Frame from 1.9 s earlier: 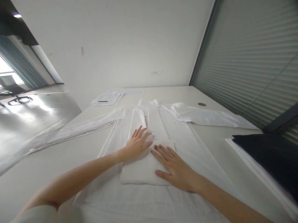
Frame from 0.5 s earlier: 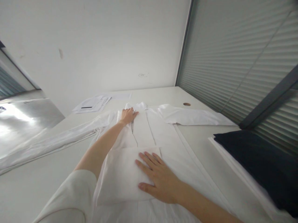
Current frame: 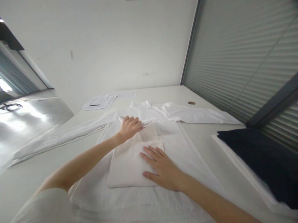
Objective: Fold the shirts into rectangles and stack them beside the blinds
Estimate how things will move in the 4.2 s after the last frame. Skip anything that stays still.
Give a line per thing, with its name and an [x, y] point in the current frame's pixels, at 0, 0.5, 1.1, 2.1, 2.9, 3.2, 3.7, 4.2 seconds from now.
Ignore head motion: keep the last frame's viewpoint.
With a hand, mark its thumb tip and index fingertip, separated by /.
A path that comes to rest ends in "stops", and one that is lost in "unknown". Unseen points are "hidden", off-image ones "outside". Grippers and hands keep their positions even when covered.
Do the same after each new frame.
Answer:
left hand: [144, 127]/[138, 127] [122, 128]/[121, 126] [111, 166]/[106, 175] [115, 165]/[115, 175] [117, 178]/[121, 167] [114, 173]/[113, 155] [134, 172]/[141, 156] [131, 160]/[137, 148]

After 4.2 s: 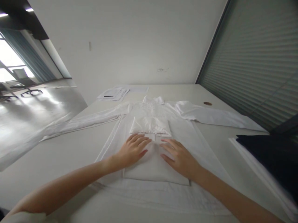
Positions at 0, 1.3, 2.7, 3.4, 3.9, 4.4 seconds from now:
left hand: [146, 149]/[152, 140] [142, 136]/[145, 134] [141, 122]/[140, 117] [135, 119]/[136, 111] [133, 142]/[135, 124] [135, 139]/[136, 126]
right hand: [162, 153]/[158, 145] [166, 137]/[165, 137] [152, 123]/[154, 118] [161, 119]/[165, 113] [168, 142]/[166, 125] [167, 140]/[169, 133]

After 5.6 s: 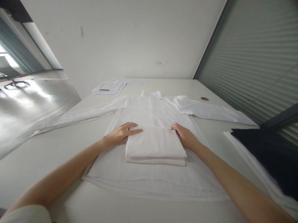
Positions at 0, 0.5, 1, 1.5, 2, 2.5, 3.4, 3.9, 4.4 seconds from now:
folded white shirt: [155, 145] [155, 146] [159, 148] [152, 149] [149, 146] [151, 148] [163, 151] [225, 158] outside
left hand: [130, 131]/[142, 131] [129, 133]/[139, 127] [147, 166]/[158, 144] [147, 149]/[154, 142] [149, 159]/[146, 133] [144, 158]/[148, 142] [150, 158]/[158, 157] [184, 144]/[193, 145] [274, 143]/[288, 144]
right hand: [173, 132]/[171, 131] [175, 133]/[171, 134] [169, 135]/[167, 132] [140, 135]/[143, 125] [150, 149]/[153, 131] [155, 148]/[157, 133] [157, 133]/[163, 135] [207, 137]/[208, 136] unknown

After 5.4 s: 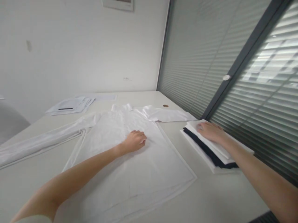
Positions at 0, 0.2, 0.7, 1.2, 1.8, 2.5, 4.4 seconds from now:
folded white shirt: [220, 140] [180, 132] stops
white button-up shirt: [128, 155] [128, 155] [128, 155] [128, 155] [128, 155] [124, 154] [118, 152]
left hand: [144, 140]/[145, 140] [118, 131]/[120, 130] [87, 138]/[87, 131] [86, 140]/[88, 135] [121, 163]/[126, 147] [120, 162]/[125, 150] unknown
right hand: [197, 127]/[196, 122] [182, 121]/[182, 117] [139, 131]/[140, 122] [141, 132]/[141, 125] [135, 143]/[134, 139] [130, 189]/[135, 193] [126, 196]/[130, 193]

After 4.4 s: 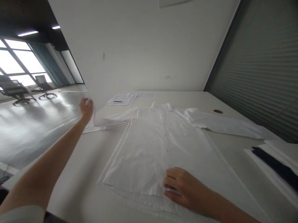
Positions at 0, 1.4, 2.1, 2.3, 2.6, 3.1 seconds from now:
right hand: [164, 193]/[168, 192] [215, 154]/[214, 154] [212, 162]/[209, 158] [211, 165]/[209, 159] [213, 170]/[207, 159] [214, 162]/[211, 157]

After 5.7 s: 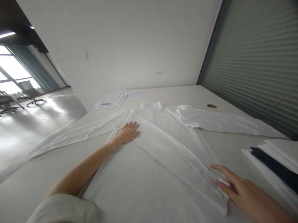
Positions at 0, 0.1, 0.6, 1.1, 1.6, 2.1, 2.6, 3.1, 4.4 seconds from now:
left hand: [139, 133]/[139, 126] [139, 132]/[139, 125] [133, 111]/[130, 112] [132, 111]/[131, 112] [149, 123]/[147, 117] [152, 130]/[149, 121] [146, 125]/[144, 118] [139, 121]/[136, 115] [140, 127]/[139, 120]
right hand: [216, 178]/[209, 168] [216, 178]/[209, 169] [213, 174]/[208, 171] [213, 175]/[209, 171] [209, 173]/[218, 182] [188, 175]/[193, 150] [184, 178]/[188, 156] stops

